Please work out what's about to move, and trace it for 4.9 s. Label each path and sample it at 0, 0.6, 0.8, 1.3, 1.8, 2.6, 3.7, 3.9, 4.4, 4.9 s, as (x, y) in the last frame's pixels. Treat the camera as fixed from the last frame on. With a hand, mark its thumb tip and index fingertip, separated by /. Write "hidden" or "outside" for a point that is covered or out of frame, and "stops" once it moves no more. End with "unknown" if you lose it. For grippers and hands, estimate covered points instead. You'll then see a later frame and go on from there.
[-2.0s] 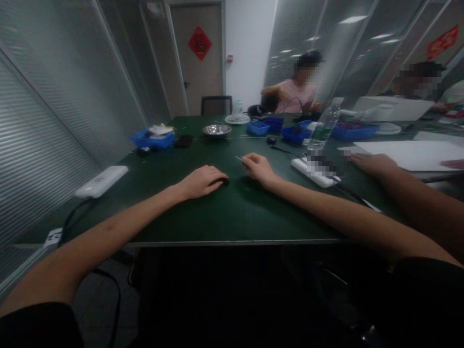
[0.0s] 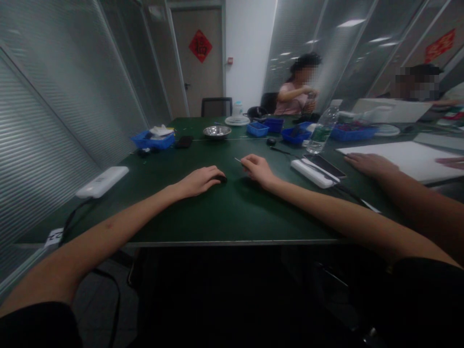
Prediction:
small black cap: (223, 180) (188, 156) (175, 153) (157, 157) (162, 160) hidden (163, 160) stops
left hand: (219, 182)/(226, 179) (187, 159)/(187, 156) (177, 157)/(176, 154) (158, 160)/(154, 158) (165, 162)/(162, 159) (176, 162)/(172, 156) (224, 190)/(227, 188) (225, 189)/(227, 189) (223, 189)/(222, 187) (205, 174)/(204, 173)

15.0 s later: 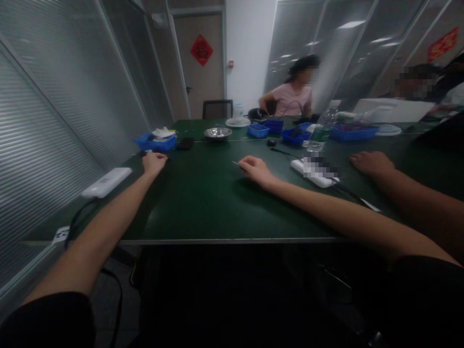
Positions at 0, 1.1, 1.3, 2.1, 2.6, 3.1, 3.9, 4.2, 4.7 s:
small black cap: (166, 160) hidden hidden (193, 165) (216, 178) (216, 178) stops
thin metal pin tool: (236, 162) (235, 163) (235, 163) (230, 171) (223, 176) stops
left hand: (167, 159)/(165, 158) (170, 159)/(168, 160) (172, 163)/(169, 164) (192, 166)/(192, 163) (213, 178)/(216, 174) (214, 179)/(217, 176) stops
right hand: (240, 163)/(240, 167) (239, 163)/(240, 167) (239, 163)/(240, 167) (234, 172)/(234, 172) (235, 183)/(228, 177) (235, 183)/(227, 178) stops

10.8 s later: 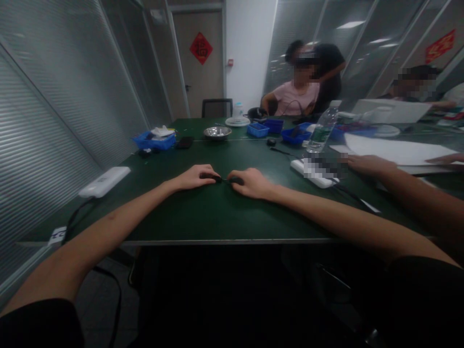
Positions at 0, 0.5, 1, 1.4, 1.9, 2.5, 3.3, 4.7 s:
small black cap: (218, 180) (218, 180) (217, 179) (214, 176) (158, 159) (155, 158) (155, 159) hidden
left hand: (215, 182)/(221, 178) (215, 182)/(219, 178) (214, 182)/(217, 177) (211, 177)/(216, 173) (159, 164)/(161, 160) (154, 160)/(155, 159) (153, 160)/(153, 157) (159, 159)/(155, 161)

